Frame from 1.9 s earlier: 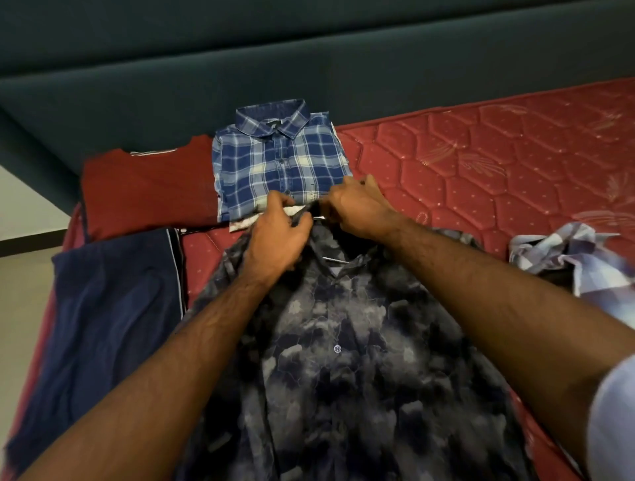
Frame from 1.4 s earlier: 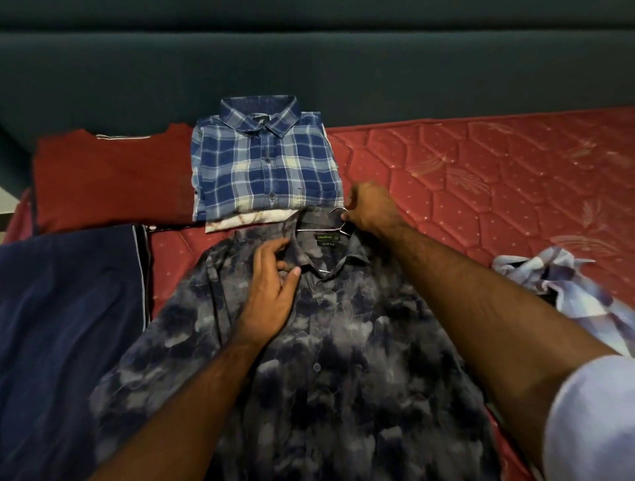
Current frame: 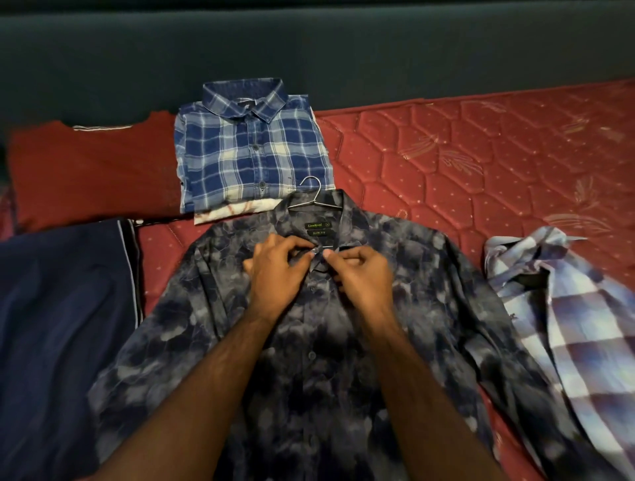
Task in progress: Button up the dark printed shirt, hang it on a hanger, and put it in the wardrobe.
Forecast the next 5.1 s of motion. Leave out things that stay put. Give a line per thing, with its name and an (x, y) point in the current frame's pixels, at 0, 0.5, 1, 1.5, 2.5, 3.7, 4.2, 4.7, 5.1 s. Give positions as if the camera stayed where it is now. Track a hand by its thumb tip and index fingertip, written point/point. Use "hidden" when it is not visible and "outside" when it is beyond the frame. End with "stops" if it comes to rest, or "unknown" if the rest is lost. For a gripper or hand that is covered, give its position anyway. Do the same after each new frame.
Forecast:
dark printed shirt: (322, 367) (319, 372) (311, 372) (309, 372) (306, 374) (307, 375) (305, 379) stops
right hand: (325, 251)/(337, 260) (336, 257)/(340, 266) (327, 250)/(329, 265) (326, 256)/(326, 262) (319, 259)/(322, 258) (315, 264)/(319, 260) (314, 265)/(317, 264) (312, 248)/(315, 265) (321, 259)/(321, 266)

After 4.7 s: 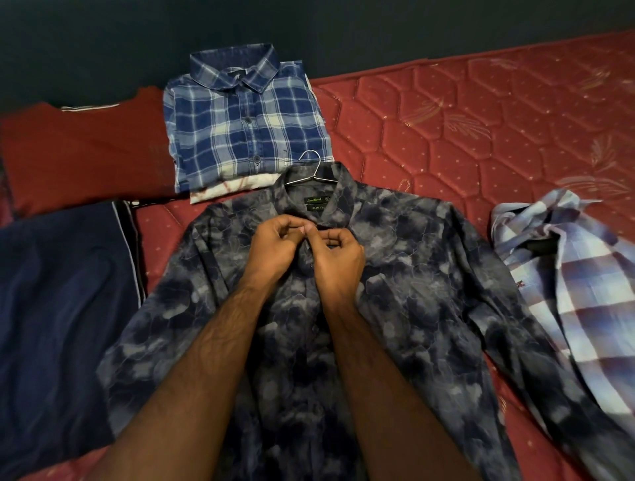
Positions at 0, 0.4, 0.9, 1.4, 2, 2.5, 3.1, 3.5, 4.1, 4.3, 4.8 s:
dark printed shirt: (308, 352) (309, 353) (314, 355) (311, 356) (314, 357) (314, 351) (321, 342) (328, 355) hidden hidden hidden
thin wire hanger: (314, 178) (314, 178) (314, 178) (314, 178) (314, 178) (314, 178) (320, 184) (327, 127) hidden hidden hidden
left hand: (304, 230)/(312, 227) (308, 233)/(311, 229) (314, 234)/(311, 228) (313, 231)/(311, 228) (308, 232)/(301, 225) (300, 231)/(283, 206) (269, 208)/(272, 196) (239, 149)/(243, 137) unknown
right hand: (310, 222)/(314, 239) (320, 233)/(321, 240) (327, 242)/(318, 240) (316, 235)/(318, 238) (314, 237)/(319, 237) (334, 243)/(334, 234) (363, 233)/(354, 222) (382, 141)/(389, 143) unknown

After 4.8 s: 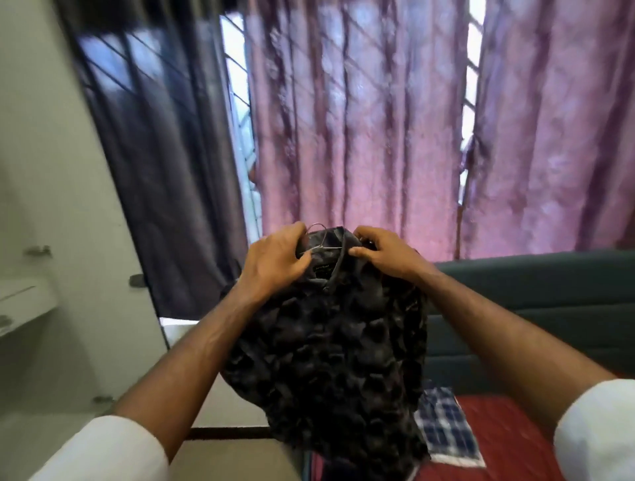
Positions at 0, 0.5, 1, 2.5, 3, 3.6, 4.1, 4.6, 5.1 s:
dark printed shirt: (337, 357) (184, 321) (53, 282) outside outside outside outside outside outside
thin wire hanger: (321, 247) (161, 178) (20, 140) outside outside outside outside outside outside
left hand: (306, 250)/(295, 244) (148, 185)/(123, 172) outside outside outside outside outside outside outside
right hand: (347, 249)/(353, 249) (215, 202)/(223, 201) (76, 149)/(90, 150) outside outside outside outside outside outside

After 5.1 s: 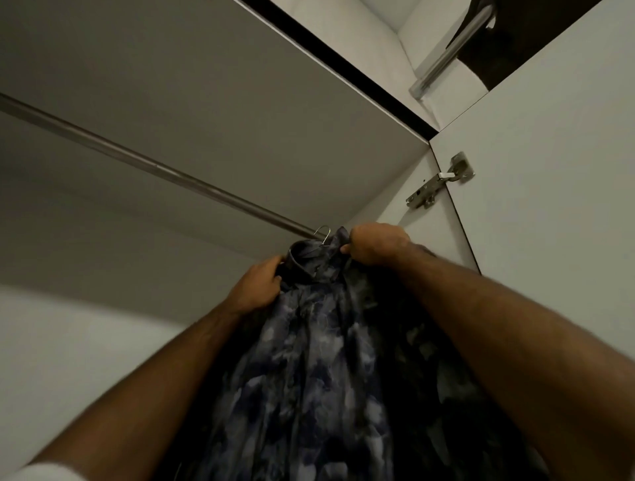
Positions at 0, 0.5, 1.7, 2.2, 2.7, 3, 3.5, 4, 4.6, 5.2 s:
dark printed shirt: (337, 372) (349, 353) (361, 391) (367, 480) outside outside outside outside outside outside
left hand: (275, 278)/(285, 265) (303, 262)/(296, 267) (347, 260)/(338, 265) (395, 378)/(393, 337) (457, 403)/(464, 423) (406, 391)/(427, 377) (298, 381)/(306, 387) (328, 439)/(313, 442) outside outside
right hand: (341, 247)/(358, 245) (344, 236)/(353, 235) (369, 255)/(386, 243) (415, 299)/(420, 261) (482, 344)/(470, 347) (475, 375)/(468, 340) (395, 306)/(425, 302) (442, 300)/(446, 296) (394, 356)/(390, 304) outside

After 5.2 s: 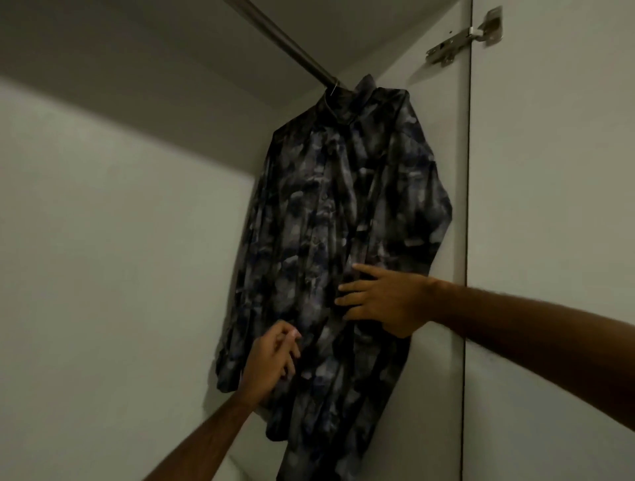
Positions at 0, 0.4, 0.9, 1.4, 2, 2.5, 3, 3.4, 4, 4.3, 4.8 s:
dark printed shirt: (327, 263) (324, 264) (331, 256) (343, 257) (333, 256) (334, 259) (333, 296) (333, 296) hidden hidden hidden
left hand: (298, 333)/(297, 338) (251, 335)/(229, 320) (223, 364)/(223, 340) (298, 369)/(299, 345) (318, 395)/(292, 359) (313, 396)/(296, 366) outside outside unknown
right hand: (377, 325)/(343, 315) (310, 323)/(292, 313) (277, 344)/(267, 318) (285, 338)/(287, 328) (349, 353)/(340, 306) (364, 377)/(351, 332) outside/(352, 478) outside unknown

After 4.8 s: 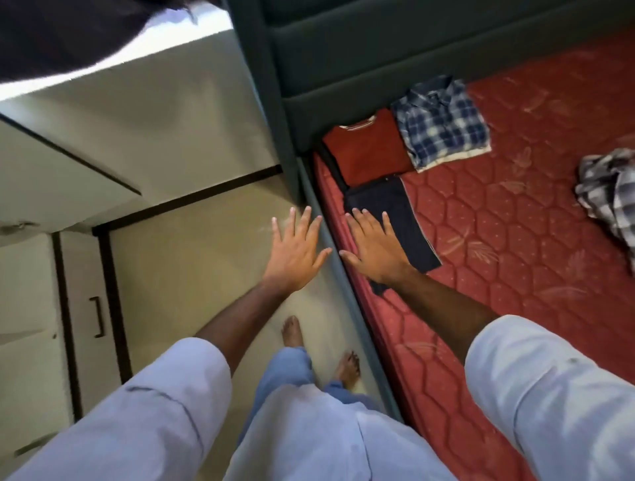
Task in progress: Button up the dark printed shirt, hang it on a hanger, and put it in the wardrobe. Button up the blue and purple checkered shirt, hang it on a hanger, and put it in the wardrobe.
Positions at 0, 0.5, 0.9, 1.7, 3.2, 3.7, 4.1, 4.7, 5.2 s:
blue and purple checkered shirt: (610, 198) (610, 198) (610, 198) outside (574, 400) (610, 440) outside outside outside
left hand: (329, 249)/(315, 220) (404, 220)/(394, 198) (410, 208)/(401, 186) (545, 232)/(531, 212) (421, 316)/(407, 315) (485, 332)/(485, 324) (531, 348)/(530, 323) outside unknown
right hand: (342, 252)/(352, 215) (412, 220)/(422, 197) (417, 209)/(425, 189) (623, 217)/outside (508, 317)/(501, 317) (473, 312)/(472, 318) (587, 358)/(578, 368) outside unknown

